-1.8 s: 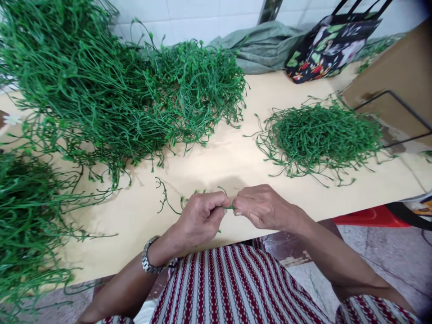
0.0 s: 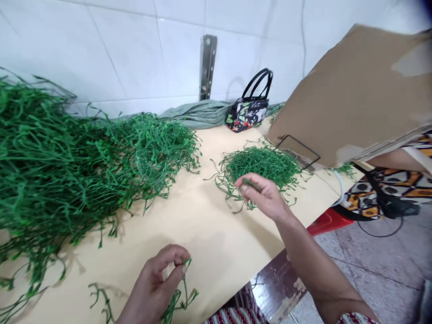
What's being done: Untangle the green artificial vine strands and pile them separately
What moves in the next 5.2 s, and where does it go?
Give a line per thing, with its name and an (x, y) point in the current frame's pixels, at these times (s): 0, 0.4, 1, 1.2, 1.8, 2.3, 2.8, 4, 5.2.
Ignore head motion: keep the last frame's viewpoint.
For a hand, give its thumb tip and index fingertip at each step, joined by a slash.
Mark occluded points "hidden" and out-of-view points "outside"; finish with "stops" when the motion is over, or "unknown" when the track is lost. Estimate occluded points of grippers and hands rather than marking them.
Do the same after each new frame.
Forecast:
branched green artificial vine sprig: (177, 295) (171, 290) (162, 281) (165, 281) (174, 272) (175, 280) (173, 311) (163, 303) (159, 306)
short green vine strand: (247, 184) (264, 154) hidden hidden hidden hidden hidden hidden hidden
right hand: (243, 186)/(238, 186) (265, 153)/(263, 154) (220, 215)/(215, 209) (178, 268)/(173, 254) (183, 263)/(181, 263) (183, 267)/(183, 268) (190, 290)/(208, 292) (181, 266)/(179, 270) (180, 272)/(183, 268)

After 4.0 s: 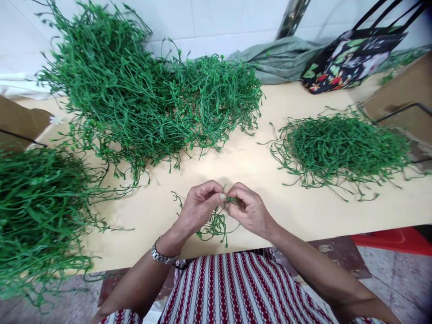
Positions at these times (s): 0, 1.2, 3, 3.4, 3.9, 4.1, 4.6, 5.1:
branched green artificial vine sprig: (215, 221) (209, 222) (219, 213) (220, 209) (222, 205) (220, 205) (222, 211) (222, 218)
left hand: (230, 195)/(224, 200) (227, 202)/(223, 208) (227, 190)/(228, 194) (216, 193)/(218, 186) (217, 209)/(220, 212) (212, 211)/(217, 214) (224, 214)/(225, 221) (221, 216)/(216, 228)
right hand: (228, 204)/(227, 206) (226, 208)/(228, 206) (279, 177)/(273, 171) (225, 209)/(223, 207) (225, 212)/(220, 206) (227, 208)/(223, 205) (227, 211)/(219, 203) (228, 214)/(223, 215)

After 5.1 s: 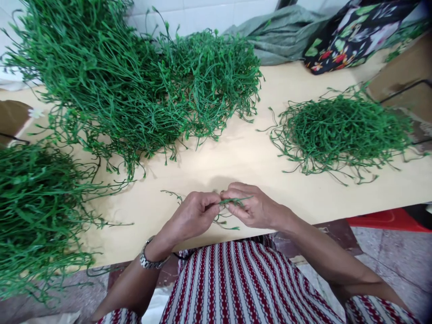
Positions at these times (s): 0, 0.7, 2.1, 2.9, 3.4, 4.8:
branched green artificial vine sprig: (222, 209) (228, 243) (207, 222) (216, 192) (221, 207) (204, 184)
small bunch of green vine strands: hidden hidden (283, 182) hidden hidden (224, 215)
left hand: (221, 207)/(217, 218) (221, 236)/(212, 250) (207, 229)/(193, 246) (217, 196)/(213, 203) (222, 212)/(213, 220) (217, 185)/(216, 188)
right hand: (229, 204)/(223, 205) (241, 230)/(256, 237) (267, 188)/(260, 197) (217, 205)/(218, 195) (223, 209)/(228, 216) (222, 205)/(213, 213)

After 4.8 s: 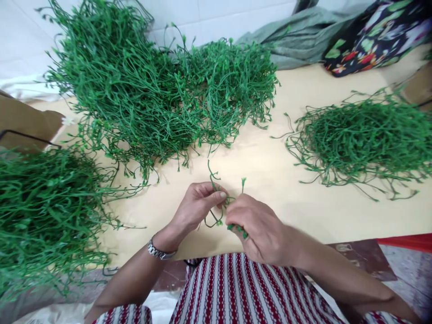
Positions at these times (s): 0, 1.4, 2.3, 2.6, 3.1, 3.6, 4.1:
branched green artificial vine sprig: (217, 193) (217, 194) (219, 204) (220, 212) (218, 210) (226, 214) (217, 198)
small bunch of green vine strands: (238, 229) (235, 199) (233, 200) (236, 209) (234, 210) (242, 207) (276, 171)
left hand: (230, 195)/(228, 197) (220, 197)/(220, 192) (215, 205)/(219, 209) (220, 214)/(218, 220) (226, 217)/(218, 221) (223, 214)/(217, 218) (230, 195)/(221, 201)
right hand: (235, 218)/(227, 227) (225, 199)/(223, 200) (222, 203)/(222, 206) (225, 213)/(225, 217) (225, 213)/(229, 219) (240, 207)/(239, 214) (264, 174)/(257, 179)

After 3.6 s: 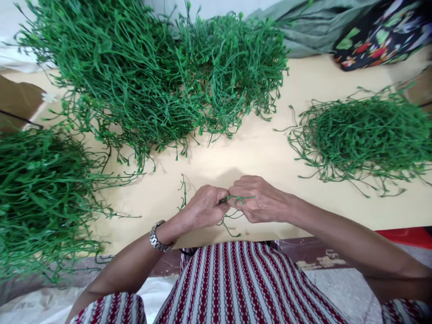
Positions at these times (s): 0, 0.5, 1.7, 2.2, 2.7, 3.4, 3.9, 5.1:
branched green artificial vine sprig: (225, 205) (217, 189) (212, 200) (209, 196) (215, 193) (215, 195) (217, 189) (201, 190)
small bunch of green vine strands: (242, 199) (284, 163) (240, 193) (239, 191) (240, 187) (238, 187) (237, 190) (237, 179)
left hand: (222, 206)/(216, 209) (231, 187)/(221, 192) (231, 199)/(228, 190) (227, 195)/(224, 195) (223, 191)/(224, 194) (222, 193)/(225, 196) (230, 194)/(225, 191) (223, 186)/(223, 192)
right hand: (239, 199)/(238, 206) (270, 166)/(262, 171) (229, 194)/(228, 196) (227, 198)/(224, 195) (229, 191)/(226, 191) (227, 195)/(227, 195) (230, 193)/(228, 195) (227, 181)/(222, 182)

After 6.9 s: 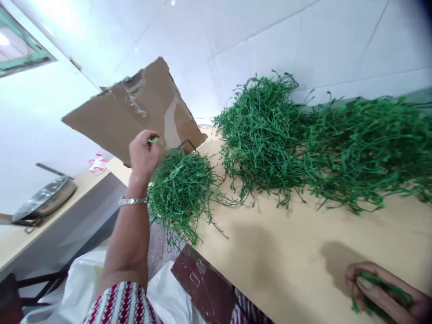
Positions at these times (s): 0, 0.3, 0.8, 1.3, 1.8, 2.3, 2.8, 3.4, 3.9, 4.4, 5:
branched green artificial vine sprig: (154, 141) (178, 161) hidden hidden hidden hidden hidden hidden hidden hidden hidden
small bunch of green vine strands: hidden hidden (403, 284) (427, 288) (431, 296) (427, 298) (410, 296) hidden hidden hidden hidden
left hand: (158, 145)/(164, 139) (188, 163)/(191, 156) unknown

